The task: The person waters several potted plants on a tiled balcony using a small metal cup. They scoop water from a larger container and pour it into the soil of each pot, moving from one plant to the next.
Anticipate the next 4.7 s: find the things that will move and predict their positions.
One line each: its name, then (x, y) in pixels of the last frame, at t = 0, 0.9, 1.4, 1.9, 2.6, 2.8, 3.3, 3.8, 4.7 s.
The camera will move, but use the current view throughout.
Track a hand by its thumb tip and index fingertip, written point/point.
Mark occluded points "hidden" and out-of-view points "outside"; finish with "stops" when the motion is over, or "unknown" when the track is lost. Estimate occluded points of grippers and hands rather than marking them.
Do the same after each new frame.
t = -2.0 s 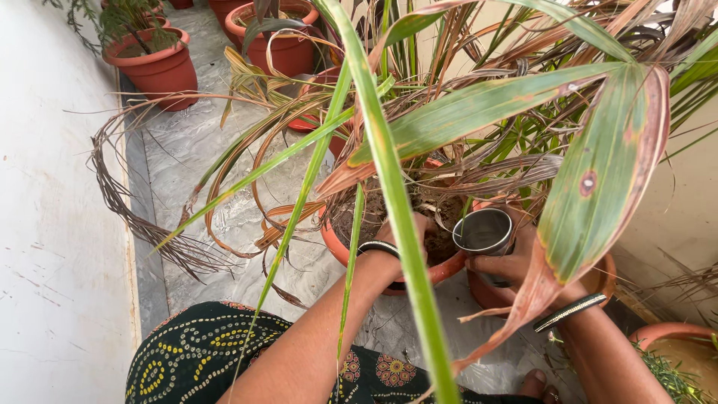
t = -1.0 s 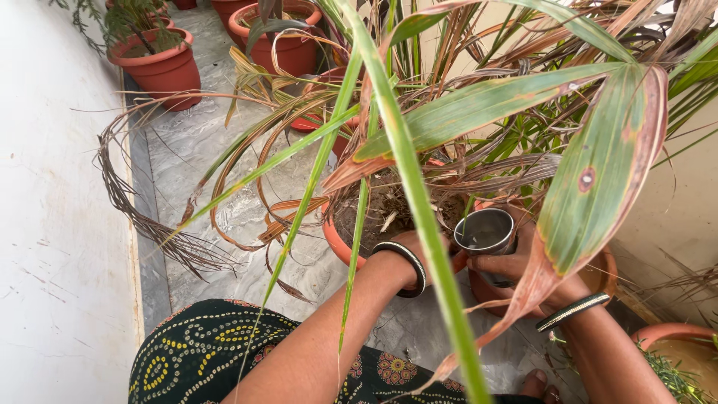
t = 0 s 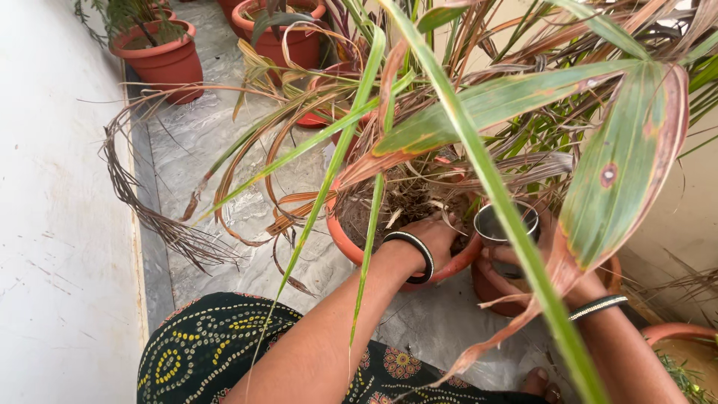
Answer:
small steel cup: (506, 229) (489, 226) (560, 245) outside outside outside outside outside outside
left hand: (451, 258)/(454, 245) (460, 255)/(446, 254) (530, 253)/(516, 248) (665, 305)/(655, 308) outside outside outside outside/(656, 402) outside/(711, 401)
right hand: (496, 245)/(499, 217) (496, 246)/(498, 235) (548, 272)/(545, 223) outside outside outside outside outside outside

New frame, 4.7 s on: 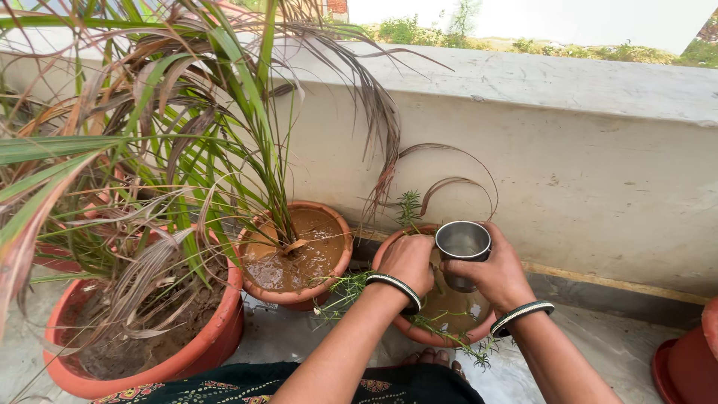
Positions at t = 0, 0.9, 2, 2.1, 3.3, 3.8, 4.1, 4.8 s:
small steel cup: (462, 250) (374, 215) (283, 255) (264, 254) (224, 252) (301, 238) (466, 204) (503, 261)
left hand: (423, 267)/(431, 255) (336, 228)/(336, 220) (244, 267)/(248, 258) (239, 268)/(235, 256) (213, 268)/(208, 258) (302, 289)/(277, 275) (423, 243)/(423, 233) (464, 316)/(461, 305)
right hand: (446, 267)/(462, 229) (364, 239)/(368, 198) (277, 281)/(286, 230) (252, 281)/(266, 232) (213, 278)/(229, 235) (291, 269)/(299, 220) (448, 230)/(463, 180) (485, 280)/(500, 243)

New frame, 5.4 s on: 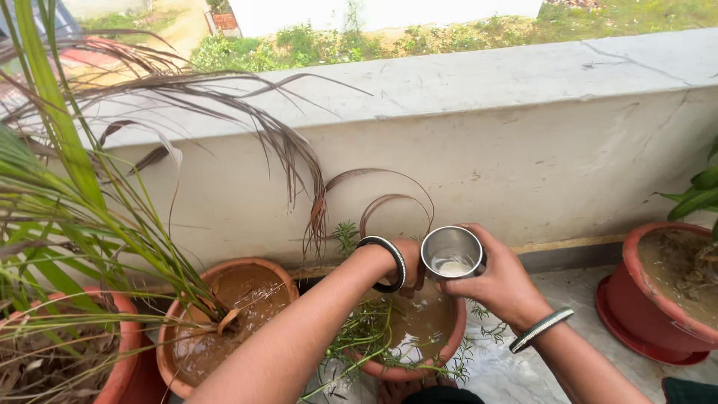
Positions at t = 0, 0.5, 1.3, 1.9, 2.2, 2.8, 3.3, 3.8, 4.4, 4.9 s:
small steel cup: (452, 256) (453, 253) outside outside outside (712, 279) (665, 274) (683, 290) (674, 290) (677, 289)
left hand: (405, 297)/(418, 288) (408, 280)/(414, 265) (682, 265)/(691, 258) (680, 290)/(691, 281) (690, 288)/(680, 293) (550, 287)/(561, 285) (564, 297)/(560, 289) (580, 287)/(589, 280) (584, 313)/(596, 308) (582, 306)/(582, 305)
right hand: (441, 284)/(445, 228) (450, 279)/(442, 229) outside outside outside (686, 298)/(703, 249) (641, 298)/(652, 248) (666, 316)/(678, 261) (652, 310)/(673, 260) (660, 312)/(674, 259)

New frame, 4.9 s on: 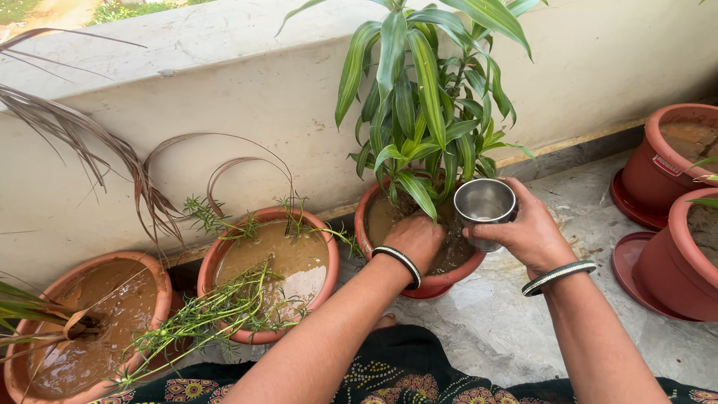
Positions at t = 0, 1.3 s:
left hand: (429, 243)/(432, 242) (438, 235)/(439, 226)

